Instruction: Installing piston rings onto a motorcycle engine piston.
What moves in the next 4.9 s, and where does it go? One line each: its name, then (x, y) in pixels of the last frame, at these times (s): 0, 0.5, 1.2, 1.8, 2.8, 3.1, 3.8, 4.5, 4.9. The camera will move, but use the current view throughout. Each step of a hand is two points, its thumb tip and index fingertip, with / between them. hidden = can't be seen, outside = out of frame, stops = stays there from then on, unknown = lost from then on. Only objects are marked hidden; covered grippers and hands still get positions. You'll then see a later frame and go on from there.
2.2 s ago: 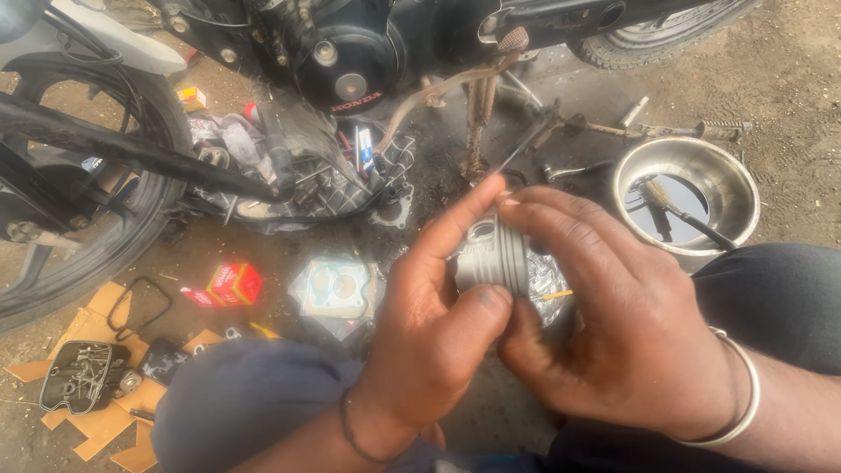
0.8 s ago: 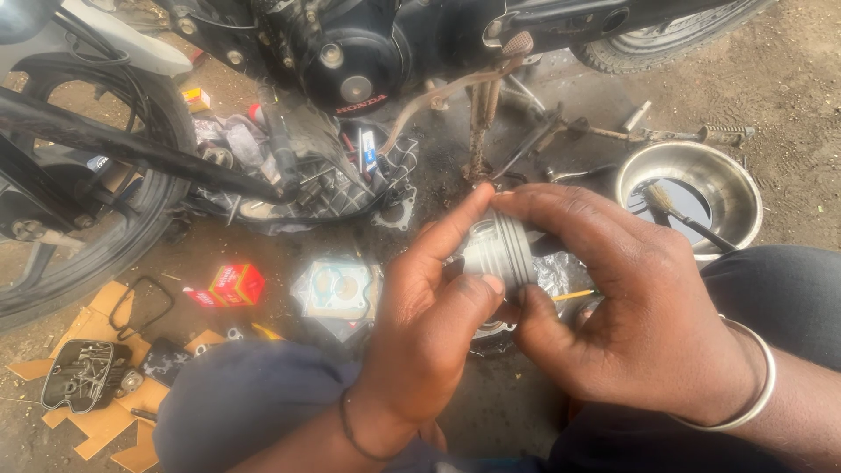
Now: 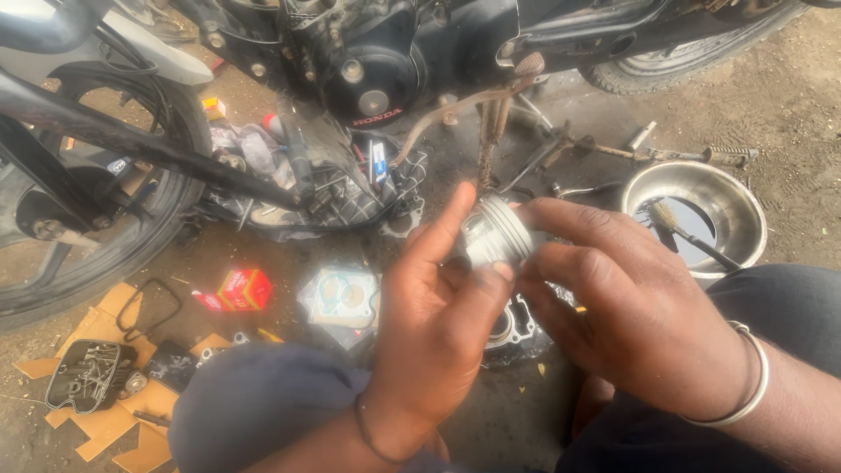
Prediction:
silver engine piston: (497, 236) (495, 241) (494, 250) (465, 300) (385, 368) (405, 326) (400, 322) (404, 326) (412, 328)
left hand: (497, 275)/(480, 194) (494, 278)/(475, 199) (486, 279)/(479, 204) (424, 291)/(470, 256) (371, 307)/(433, 340) (377, 339)/(406, 281) (367, 330)/(402, 276) (380, 337)/(398, 289) (380, 339)/(407, 285)
right hand: (524, 294)/(542, 256) (523, 292)/(534, 257) (508, 304)/(528, 195) (505, 339)/(420, 249) (548, 335)/(552, 336) (552, 327)/(552, 328) (550, 329)/(541, 318) (537, 300)/(535, 295) (542, 295)/(548, 294)

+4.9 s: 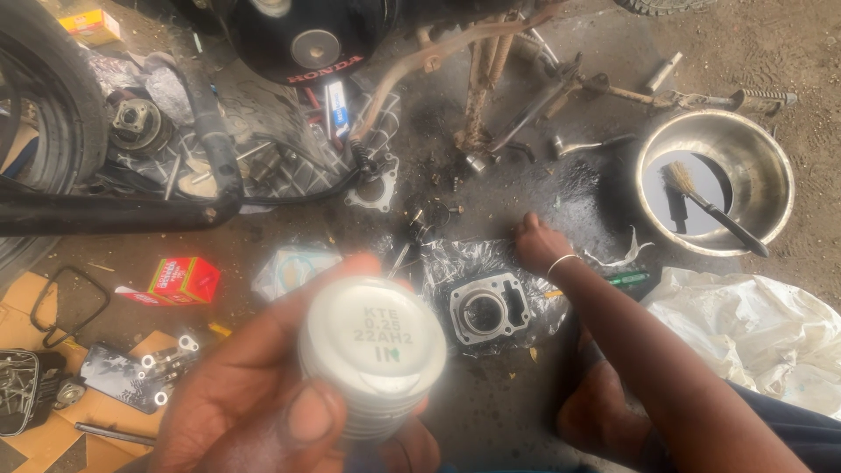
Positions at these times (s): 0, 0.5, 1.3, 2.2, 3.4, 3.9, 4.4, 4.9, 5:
silver engine piston: (372, 353) (382, 347) (367, 348) (363, 355) (362, 352) (448, 283) (420, 207) (442, 184) (446, 192)
thin metal piston ring: hidden hidden hidden hidden (514, 254) (560, 182) (634, 313) (634, 249) (637, 271)
left hand: (322, 397)/(366, 277) (331, 393)/(372, 271) (322, 385)/(351, 277) (317, 394)/(348, 277) (311, 390)/(354, 270) (409, 285)/(439, 236) (398, 218)/(400, 152) (417, 225)/(401, 113) (425, 233)/(407, 120)
right hand: (521, 232)/(527, 230) (517, 265)/(513, 254) (533, 253)/(512, 247) (528, 249)/(518, 241) (517, 248)/(526, 241) (585, 183)/(584, 178) (645, 316)/(627, 291) (669, 319)/(695, 306) (645, 345)/(684, 349)

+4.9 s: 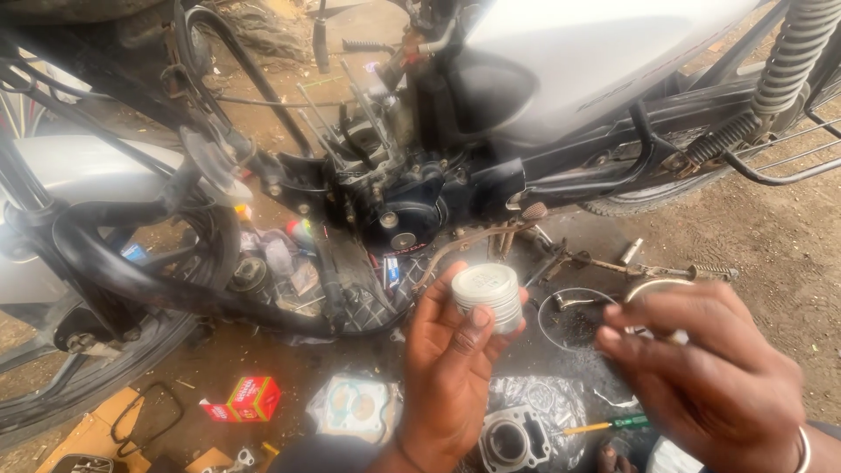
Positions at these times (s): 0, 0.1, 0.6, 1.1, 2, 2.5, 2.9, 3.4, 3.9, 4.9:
silver engine piston: (488, 296) (490, 299) (486, 293) (482, 285) (483, 285) (481, 283) (480, 282) (475, 283) (470, 284) (488, 300)
thin metal piston ring: (578, 319) (581, 329) (540, 333) (542, 314) (527, 327) (527, 323) (528, 323) (524, 325) (518, 324) (542, 339)
left hand: (480, 312)/(464, 263) (484, 314)/(468, 267) (488, 318)/(462, 265) (484, 306)/(459, 256) (519, 316)/(460, 251) (516, 311)/(446, 246) (515, 310)/(446, 245) (509, 309)/(441, 244) (502, 310)/(438, 245) (509, 326)/(435, 246)
right hand: (603, 355)/(604, 339) (596, 370)/(605, 360) (563, 369)/(565, 353) (570, 343)/(570, 328) (547, 363)/(545, 346) (547, 360)/(547, 344) (550, 361)/(553, 344) (549, 359)/(548, 345) (544, 359)/(542, 344) (580, 356)/(566, 339)

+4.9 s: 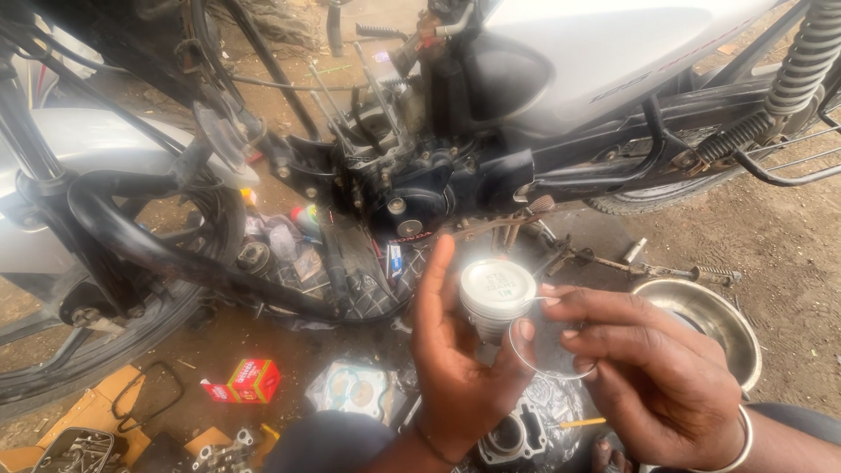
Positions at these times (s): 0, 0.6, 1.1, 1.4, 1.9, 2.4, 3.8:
silver engine piston: (497, 296) (507, 295) (519, 304) (526, 311) (533, 315) (534, 324) (522, 304)
thin metal piston ring: (552, 338) (564, 336) (576, 330) (576, 328) (554, 317) (544, 319) (530, 291)
left hand: (518, 323)/(444, 237) (545, 329)/(466, 243) (551, 349)/(493, 252) (536, 362)/(501, 256) (531, 346)/(518, 264) (525, 344)/(498, 253) (488, 311)/(531, 280)
right hand: (591, 356)/(578, 339) (576, 376)/(562, 353) (610, 372)/(588, 359) (619, 352)/(596, 348) (593, 343)/(582, 336) (577, 354)/(581, 322) (558, 333)/(581, 309)

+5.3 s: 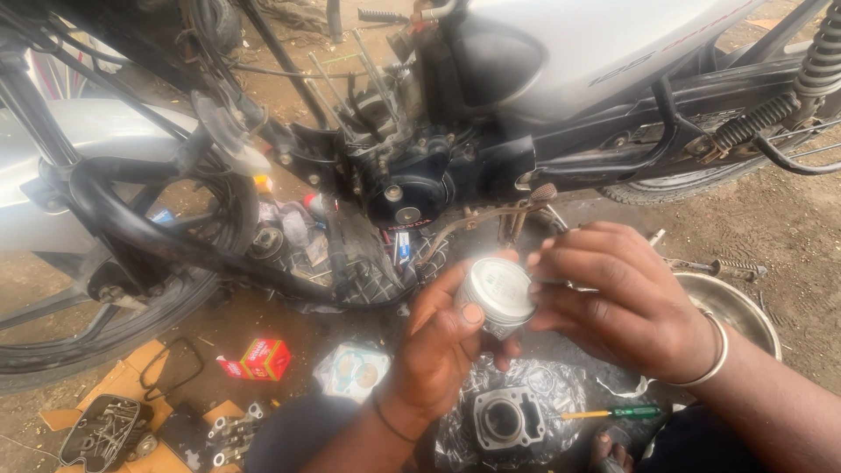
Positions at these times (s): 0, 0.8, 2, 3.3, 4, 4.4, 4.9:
silver engine piston: (498, 296) (484, 296) (529, 305) (520, 301) (519, 303) (518, 303) (510, 301)
thin metal piston ring: (506, 289) (499, 289) (536, 299) (529, 296) (528, 295) (525, 295) (521, 292)
left hand: (468, 310)/(508, 259) (466, 309)/(495, 273) (527, 325)/(541, 316) (517, 326)/(533, 306) (509, 320)/(527, 298) (504, 316)/(523, 297) (505, 317)/(509, 287)
right hand: (525, 327)/(543, 292) (537, 324)/(532, 309) (547, 288)/(539, 292) (545, 332)/(543, 319) (544, 321)/(547, 307) (550, 322)/(547, 315) (542, 319)/(544, 307)

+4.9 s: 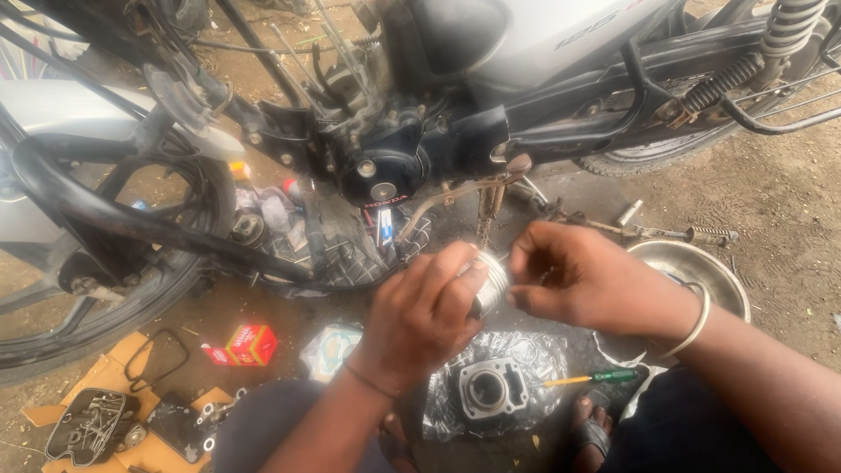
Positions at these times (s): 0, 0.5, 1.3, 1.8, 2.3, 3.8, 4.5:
silver engine piston: (485, 282) (477, 283) (462, 271) (456, 266) (456, 262) (475, 264) (490, 293)
thin metal piston ring: (497, 273) (490, 274) (474, 265) (466, 260) (468, 255) (493, 257) (508, 289)
left hand: (481, 299)/(481, 268) (477, 304)/(475, 255) (485, 279)/(450, 244) (483, 269)/(441, 240) (485, 270)/(439, 237) (489, 295)/(462, 230) (502, 337)/(476, 264)
right hand: (519, 299)/(520, 287) (513, 292)/(507, 277) (490, 274)/(502, 277) (487, 278)/(498, 272) (478, 282)/(486, 271) (511, 284)/(491, 211) (517, 339)/(483, 264)

